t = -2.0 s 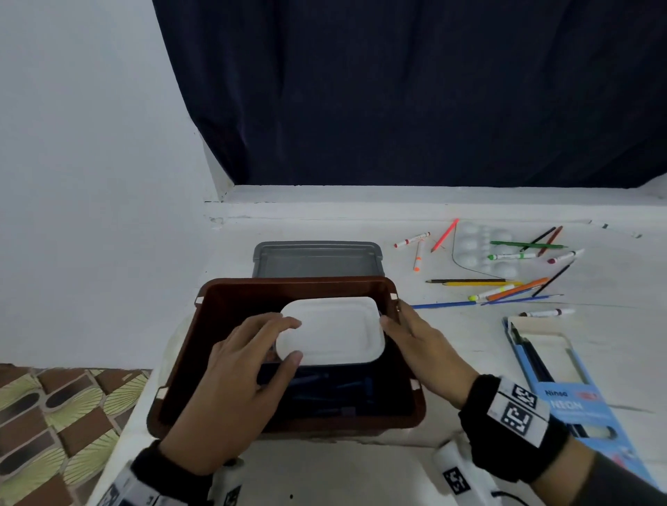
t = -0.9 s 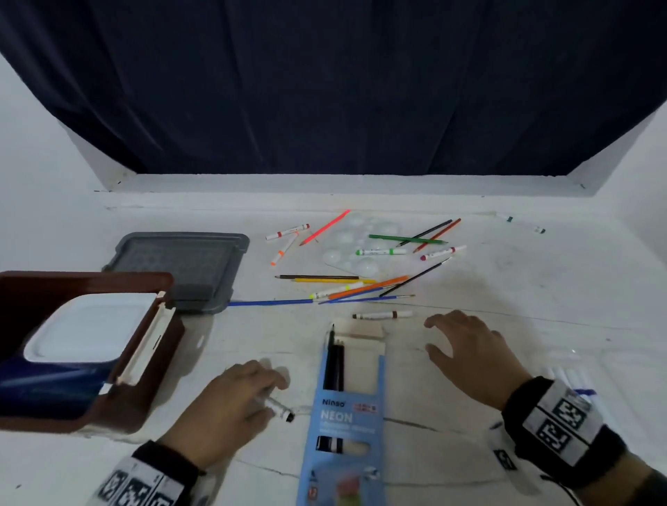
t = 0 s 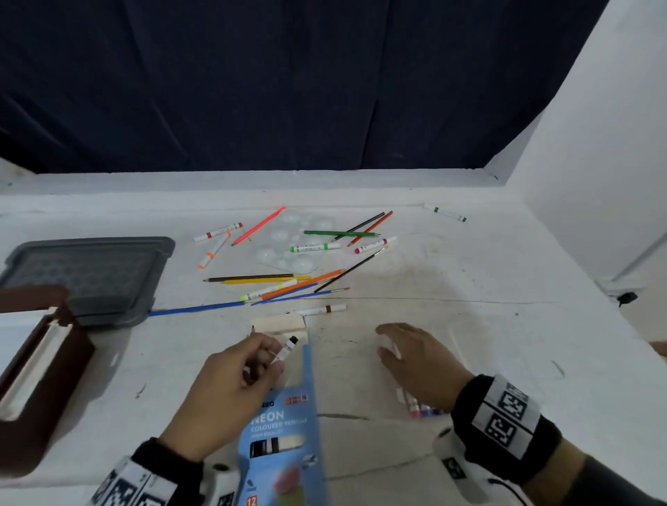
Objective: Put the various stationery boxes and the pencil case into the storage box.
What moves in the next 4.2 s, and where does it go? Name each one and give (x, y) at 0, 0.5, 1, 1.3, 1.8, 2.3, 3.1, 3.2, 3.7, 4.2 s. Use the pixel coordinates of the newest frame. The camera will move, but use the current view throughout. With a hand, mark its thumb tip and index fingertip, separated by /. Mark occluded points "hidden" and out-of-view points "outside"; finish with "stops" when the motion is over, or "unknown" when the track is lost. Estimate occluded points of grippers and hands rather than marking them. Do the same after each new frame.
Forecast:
clear plastic marker case: (422, 384) (375, 369) (375, 369) (375, 369) (375, 369) (375, 369) (368, 367) (368, 367) (367, 368) (378, 364)
white marker with black band: (281, 354) (235, 361) (214, 342) (234, 336) (344, 337) (368, 361) (365, 370) (365, 369) (365, 370) (362, 382)
white marker with brown band: (321, 310) (314, 307) (308, 305) (323, 263) (410, 326) (388, 356) (376, 367) (376, 367) (375, 367) (371, 378)
left hand: (282, 364)/(283, 359) (237, 348)/(236, 324) (213, 325)/(208, 294) (233, 320)/(227, 289) (357, 343)/(359, 328) (376, 364)/(394, 359) (382, 381)/(366, 327) (383, 382)/(366, 328) (382, 381)/(370, 335) (285, 293)/(278, 289)
right hand: (378, 344)/(374, 327) (321, 302)/(314, 299) (318, 299)/(313, 295) (328, 264)/(325, 263) (405, 301)/(412, 317) (387, 327)/(391, 329) (386, 373)/(379, 333) (387, 375)/(381, 334) (387, 374)/(377, 336) (376, 257)/(365, 240)

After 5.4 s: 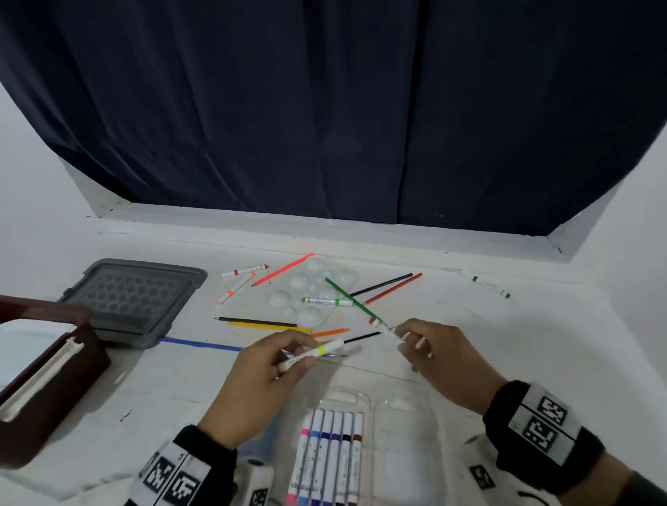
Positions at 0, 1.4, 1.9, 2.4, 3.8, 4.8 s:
white marker with yellow band: (311, 355) (369, 462) (380, 468) (376, 460) (375, 471) (375, 471)
white marker with crimson band: (392, 334) (395, 467) stops
white marker with dark green band: (487, 285) (487, 285) (487, 285) (487, 285) (483, 281) (431, 369)
left hand: (314, 359)/(319, 348) (361, 464)/(399, 471) outside/(397, 438) (395, 505)/(389, 423) (392, 366)/(396, 369) (333, 307)/(334, 301)
right hand: (402, 345)/(396, 345) (396, 453)/(399, 421) (392, 487)/(393, 413) (390, 488)/(393, 427) (486, 295)/(485, 282) (424, 389)/(419, 325)

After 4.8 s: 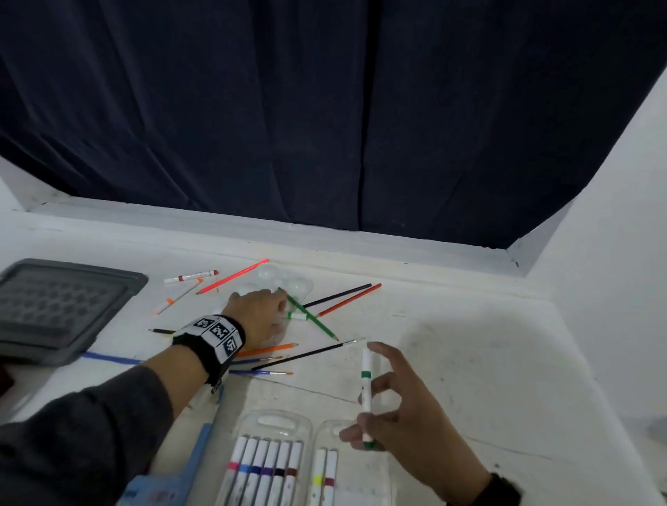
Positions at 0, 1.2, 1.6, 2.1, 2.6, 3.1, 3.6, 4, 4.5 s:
white marker with dark green band: (367, 399) outside outside outside stops
white marker with light green band: (283, 314) outside outside outside outside stops
white marker with orange band: (179, 296) (179, 296) (179, 296) (179, 296) (179, 296) (179, 296) (184, 288) (168, 287) (162, 381)
white marker with red band: (192, 276) (192, 276) (192, 276) (192, 276) (192, 276) (192, 276) (192, 273) (200, 267) (260, 339)
left hand: (280, 320)/(283, 313) outside/(354, 449) outside/(346, 473) outside/(338, 478) (287, 464)/(290, 427) (164, 299)/(167, 284) (161, 293)/(165, 288) (153, 288)/(156, 289) (175, 371)/(169, 383)
right hand: (360, 419)/(359, 347) (348, 502)/(359, 468) outside/(350, 479) outside/(348, 462) (297, 421)/(323, 403) (206, 281)/(209, 284) (208, 274)/(209, 276) (221, 271)/(210, 265) (279, 366)/(257, 348)

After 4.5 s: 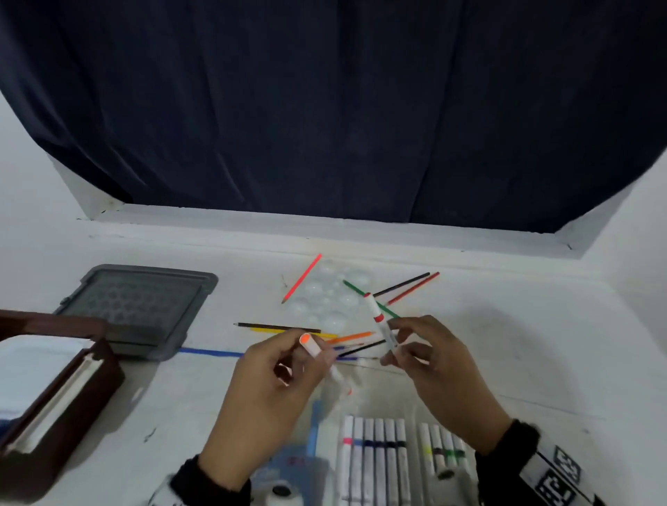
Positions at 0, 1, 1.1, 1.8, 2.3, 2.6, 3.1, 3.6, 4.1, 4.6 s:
clear plastic marker case: (410, 454) (410, 454) (410, 454) (410, 454) (410, 454) (414, 462) (411, 456) (433, 428) (426, 432) (418, 432)
white marker with orange band: (324, 362) (484, 478) (489, 483) (488, 486) (488, 488) (489, 487) (489, 487) hidden hidden hidden
white marker with red band: (382, 324) (523, 481) (531, 491) (501, 486) (501, 489) (499, 486) (499, 486) hidden hidden hidden
left hand: (337, 352)/(330, 363) (505, 445)/(480, 427) (506, 448)/(478, 427) (499, 503)/(475, 431) (498, 495)/(476, 435) (417, 455)/(396, 407) (374, 502)/(380, 453) (418, 454)/(460, 421) (443, 500)/(429, 410) (421, 482)/(423, 414)
right hand: (399, 348)/(385, 331) (534, 498)/(509, 479) (525, 497)/(509, 486) outside/(491, 439) outside/(496, 457) outside/(484, 439) outside/(467, 405) (498, 496)/(510, 490) (467, 483)/(443, 395) (476, 500)/(444, 406)

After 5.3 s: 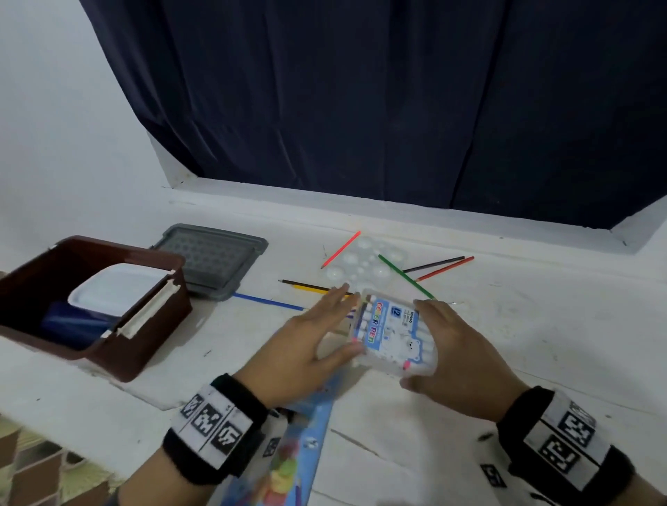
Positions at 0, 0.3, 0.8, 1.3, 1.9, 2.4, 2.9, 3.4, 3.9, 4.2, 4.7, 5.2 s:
white lidded container: (118, 289) (118, 289) (118, 289) (118, 289) (118, 289) (118, 289) (125, 288) (169, 296) (155, 289) (135, 289) (123, 289) (123, 289)
clear plastic marker case: (394, 334) (278, 297) (98, 295) (96, 289) (78, 297) (80, 297) (75, 294) (88, 292) (99, 303) (91, 301) (80, 291) (80, 291)
left hand: (364, 346)/(364, 291) (185, 282)/(193, 266) (5, 270)/(30, 256) (19, 264)/(43, 249) (7, 263)/(25, 250) (5, 261)/(24, 252) (1, 265)/(31, 258) (19, 282)/(53, 273) (30, 293)/(62, 286) (22, 287)/(58, 277) (33, 285)/(53, 267) (222, 310)/(226, 301)
right hand: (400, 387)/(412, 307) (246, 346)/(281, 260) (16, 310)/(89, 259) (19, 295)/(74, 265) (13, 294)/(65, 276) (4, 308)/(60, 264) (22, 293)/(56, 269) (122, 331)/(143, 294) (118, 326)/(129, 293) (80, 313)/(118, 296) (102, 308)/(125, 283) (274, 338)/(283, 317)

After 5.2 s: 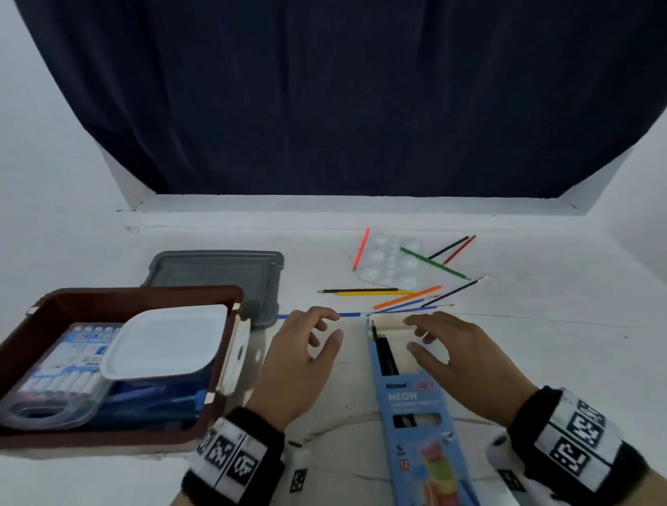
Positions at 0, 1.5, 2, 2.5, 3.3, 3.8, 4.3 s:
blue colored pencil: (321, 315) (368, 312) (403, 312) (401, 297) (393, 326) (391, 344) (398, 348)
orange colored pencil: (407, 297) (447, 253) (446, 292) (434, 273) (413, 329) (407, 333) (406, 340)
left hand: (340, 332)/(344, 321) (368, 287)/(382, 289) (397, 312)/(386, 303) (392, 301)/(389, 308) (410, 342)/(392, 340) (405, 348)/(394, 331) (395, 359)/(398, 355)
right hand: (408, 346)/(401, 323) (459, 271)/(449, 266) (443, 290)/(443, 302) (436, 266)/(424, 279) (406, 327)/(419, 332) (410, 344)/(396, 321) (412, 344)/(414, 356)

